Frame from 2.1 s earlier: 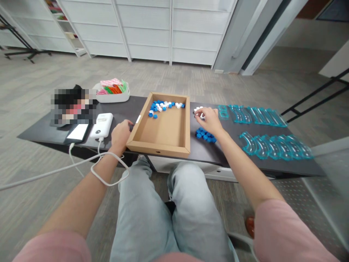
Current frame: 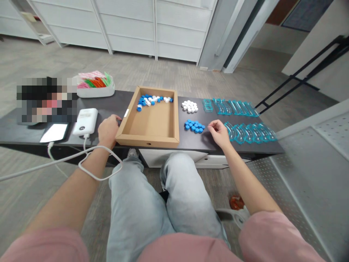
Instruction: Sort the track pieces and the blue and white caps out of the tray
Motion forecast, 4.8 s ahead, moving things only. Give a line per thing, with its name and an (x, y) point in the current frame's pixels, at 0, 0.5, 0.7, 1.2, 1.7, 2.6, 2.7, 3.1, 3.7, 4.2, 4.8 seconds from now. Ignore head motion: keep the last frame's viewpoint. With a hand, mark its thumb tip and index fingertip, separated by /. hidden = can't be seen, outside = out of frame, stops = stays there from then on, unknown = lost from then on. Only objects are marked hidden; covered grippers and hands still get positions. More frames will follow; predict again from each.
blue cap: (139, 109) (139, 109) (154, 109) (199, 110) (206, 130) hidden hidden hidden hidden hidden hidden
blue cap: hidden hidden hidden hidden hidden hidden hidden (157, 109) (203, 119) hidden hidden
right hand: (206, 126)/(209, 126) (145, 112)/(141, 108) (142, 114)/(139, 111) (195, 112)/(196, 110) (205, 134)/(210, 130) (163, 109)/(160, 106) (157, 106)/(153, 102) (158, 108)/(156, 107) (201, 117)/(206, 118) (186, 134)/(189, 116) (183, 133)/(182, 122)

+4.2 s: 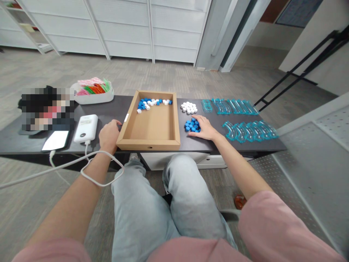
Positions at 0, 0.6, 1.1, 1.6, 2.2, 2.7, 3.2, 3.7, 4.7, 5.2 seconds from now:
blue cap: hidden hidden hidden (157, 104) (191, 109) (203, 127) hidden hidden hidden hidden
white cap: hidden hidden hidden hidden (155, 105) (155, 105) (155, 105) (151, 111) (201, 117) (200, 115)
right hand: (187, 135)/(188, 118) (184, 135)/(182, 123) (185, 117)/(184, 112) (157, 106)/(156, 102) (188, 114)/(189, 109) (204, 132)/(203, 124) (176, 118)/(173, 113) (152, 111)/(152, 111) (203, 117)/(201, 114) (201, 117)/(200, 112)

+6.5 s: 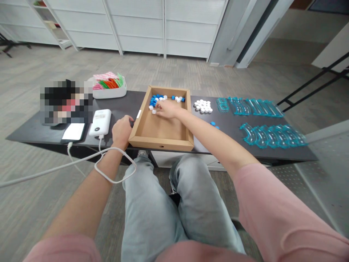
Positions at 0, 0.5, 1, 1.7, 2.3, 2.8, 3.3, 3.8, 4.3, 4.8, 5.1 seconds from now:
white cap: (154, 111) (169, 110) (197, 111) hidden hidden hidden hidden hidden hidden hidden hidden
white cap: (181, 98) (181, 98) (181, 98) (182, 97) (184, 95) (214, 105) (212, 108) (212, 108) (212, 108) hidden hidden
white cap: (179, 100) (179, 100) (179, 100) (179, 100) (179, 100) (179, 100) (179, 100) (191, 102) (202, 103) (212, 104) hidden
right hand: (159, 113)/(156, 110) (169, 113)/(168, 110) (197, 112)/(195, 110) (177, 100)/(176, 98) (185, 98)/(182, 96) (213, 106)/(214, 106) (200, 95)/(199, 96) (177, 101)/(177, 101) (203, 88)/(203, 87) (211, 105)/(211, 105) (211, 95)/(209, 97)

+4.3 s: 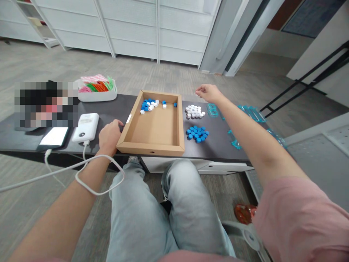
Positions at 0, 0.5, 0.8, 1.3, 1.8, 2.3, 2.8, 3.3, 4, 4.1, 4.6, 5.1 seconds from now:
white cap: (192, 108) (202, 110) hidden hidden hidden hidden hidden hidden hidden hidden hidden hidden
white cap: (164, 106) (164, 106) (164, 106) (163, 106) (184, 97) (185, 111) stops
blue cap: (164, 103) (164, 103) (164, 103) (164, 103) (164, 103) (164, 103) (164, 103) (164, 106) (210, 128) (208, 129) (209, 129) hidden
right hand: (194, 93)/(194, 93) (202, 110)/(201, 110) (202, 101)/(200, 102) (163, 107)/(162, 105) (184, 99)/(182, 96) (184, 113)/(183, 113) (173, 101)/(171, 101) (164, 106)/(162, 104) (209, 130)/(210, 125) (209, 133)/(208, 127) (189, 112)/(186, 110) (165, 108)/(168, 106)

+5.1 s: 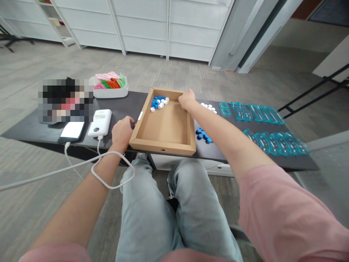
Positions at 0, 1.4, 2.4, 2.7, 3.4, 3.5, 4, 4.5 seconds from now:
blue cap: hidden hidden hidden hidden (175, 113) (176, 117) (182, 119) (182, 119)
left hand: (132, 124)/(133, 123) (130, 124)/(130, 124) (141, 102)/(142, 96) (168, 106)/(164, 97) (172, 117)/(172, 113) (172, 121)/(173, 118) (172, 118)/(171, 116) (174, 120)/(172, 118)
right hand: (174, 106)/(177, 105) (195, 142)/(198, 124) (222, 119)/(213, 123) (222, 120)/(213, 124) (220, 120)/(213, 125) (220, 120)/(213, 125) (220, 120)/(215, 125) (220, 120)/(216, 125)

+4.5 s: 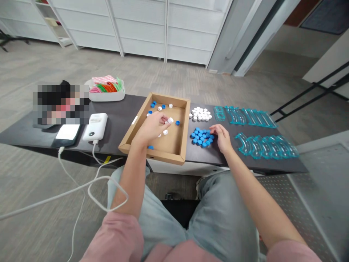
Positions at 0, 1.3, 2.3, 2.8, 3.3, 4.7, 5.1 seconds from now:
white cap: (171, 120) (218, 112) (213, 118) (216, 116) hidden hidden hidden
white cap: hidden (178, 121) (176, 121) (189, 125) (208, 121) (205, 120) hidden
white cap: hidden hidden hidden hidden hidden (157, 135) (181, 128)
left hand: (170, 124)/(168, 122) (181, 122)/(179, 119) (178, 123)/(177, 119) (194, 126)/(183, 120) (183, 122)/(177, 116) (160, 135)/(156, 136) (183, 128)/(181, 127)
right hand: (214, 124)/(210, 129) (214, 115)/(215, 110) (207, 118)/(207, 117) (190, 130)/(188, 125) (208, 124)/(208, 122) (209, 123)/(209, 124) (198, 121)/(199, 122)

